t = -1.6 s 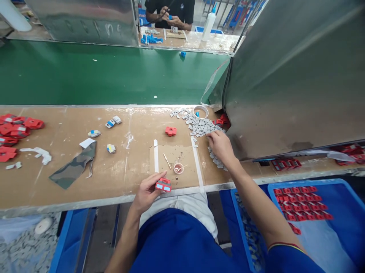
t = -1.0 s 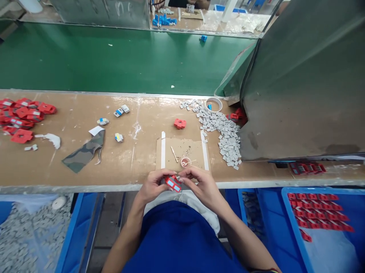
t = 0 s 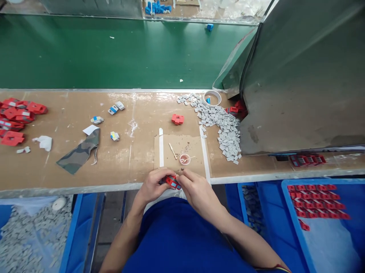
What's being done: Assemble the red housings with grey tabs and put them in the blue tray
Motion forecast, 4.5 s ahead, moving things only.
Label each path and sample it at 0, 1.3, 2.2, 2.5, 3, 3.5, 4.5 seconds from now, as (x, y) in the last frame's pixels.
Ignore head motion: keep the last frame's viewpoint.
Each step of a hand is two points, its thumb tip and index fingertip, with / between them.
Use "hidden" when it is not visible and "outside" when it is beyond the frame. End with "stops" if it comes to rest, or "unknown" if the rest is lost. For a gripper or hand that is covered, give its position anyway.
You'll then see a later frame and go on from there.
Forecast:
red housing: (173, 182) (180, 187) (191, 188) (191, 192) (189, 182) (190, 186) (190, 185)
small grey tab: (176, 178) (180, 184) (193, 188) (192, 193) (191, 182) (192, 186) (189, 186)
left hand: (176, 182)/(176, 179) (177, 189)/(179, 186) (185, 193)/(187, 193) (183, 194)/(185, 194) (182, 186)/(186, 186) (181, 188)/(186, 188) (187, 191)/(195, 177)
right hand: (180, 179)/(176, 186) (182, 190)/(177, 180) (189, 196)/(187, 184) (189, 198)/(187, 187) (187, 189)/(187, 178) (189, 192)/(188, 181) (196, 187)/(196, 189)

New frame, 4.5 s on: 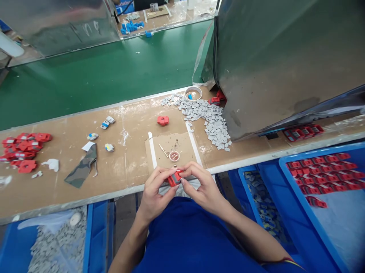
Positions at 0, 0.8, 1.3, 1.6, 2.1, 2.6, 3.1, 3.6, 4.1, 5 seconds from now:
red housing: (175, 178) (175, 181) (177, 172) (178, 174) (191, 177) (296, 143) (285, 137) stops
red housing: (163, 121) (163, 121) (163, 121) (163, 121) (163, 121) (163, 121) (162, 120) (151, 141) (151, 169) (165, 171)
thin wooden glue stick: hidden hidden hidden hidden hidden hidden (296, 147) (250, 157) (176, 155) (181, 157)
small grey tab: (175, 179) (177, 181) (179, 172) (180, 175) hidden hidden hidden hidden hidden hidden
left hand: (175, 185)/(177, 170) (178, 186)/(183, 177) (173, 178)/(175, 175) (173, 179)/(176, 178) (186, 178)/(192, 180) (174, 172)/(178, 167) (158, 130)/(161, 123) (148, 140)/(151, 131) (149, 176)/(152, 158) (168, 175)/(166, 168)
right hand: (181, 179)/(180, 181) (179, 183)/(184, 185) (179, 179)/(175, 166) (180, 179)/(174, 170) (188, 182)/(186, 173) (288, 143)/(293, 144) (289, 137)/(296, 138) (241, 162)/(242, 157) (177, 157)/(174, 155) (183, 155)/(186, 159)

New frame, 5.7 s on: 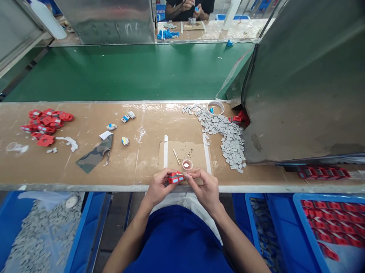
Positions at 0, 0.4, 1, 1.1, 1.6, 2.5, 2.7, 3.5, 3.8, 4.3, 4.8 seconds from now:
red housing: (176, 178) (175, 179) (174, 177) (175, 177) (174, 177) (175, 185) (176, 185) (177, 188) (177, 192) (178, 192) (189, 185)
thin wooden glue stick: (185, 174) (184, 174) (191, 167) stops
small grey tab: hidden hidden hidden hidden hidden (180, 181) (180, 181) (181, 184) (181, 189) (181, 190) (190, 185)
left hand: (178, 182)/(178, 175) (178, 182)/(178, 175) (177, 182)/(176, 174) (177, 182)/(176, 174) (177, 181)/(177, 173) (178, 188)/(182, 177) (178, 187)/(182, 177) (179, 189)/(182, 181) (178, 192)/(182, 188) (178, 192)/(182, 188) (181, 191)/(184, 187)
right hand: (186, 174)/(188, 181) (187, 175)/(189, 181) (204, 156)/(201, 155) (217, 146)/(214, 145) (223, 139)/(222, 141) (182, 181)/(183, 186) (181, 180)/(184, 187) (181, 185)/(182, 189) (178, 190)/(183, 195) (181, 190)/(181, 189) (187, 192)/(187, 180)

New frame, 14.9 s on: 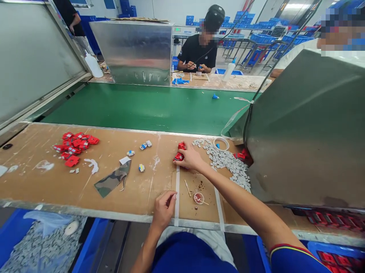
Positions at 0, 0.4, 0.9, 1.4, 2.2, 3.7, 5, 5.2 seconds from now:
red housing: hidden (186, 192) (199, 221) (188, 212) (190, 212) (190, 213) (188, 213) (189, 218)
left hand: (174, 195)/(178, 196) (183, 203)/(181, 185) (208, 231)/(204, 217) (194, 217)/(191, 207) (192, 217)/(191, 208) (192, 218)/(192, 209) (190, 219)/(190, 201) (192, 226)/(191, 206)
right hand: (174, 162)/(178, 155) (179, 197)/(189, 196) (215, 224)/(209, 208) (207, 198)/(202, 199) (213, 202)/(215, 208) (209, 205)/(210, 210) (227, 178)/(223, 177) (229, 199)/(229, 196)

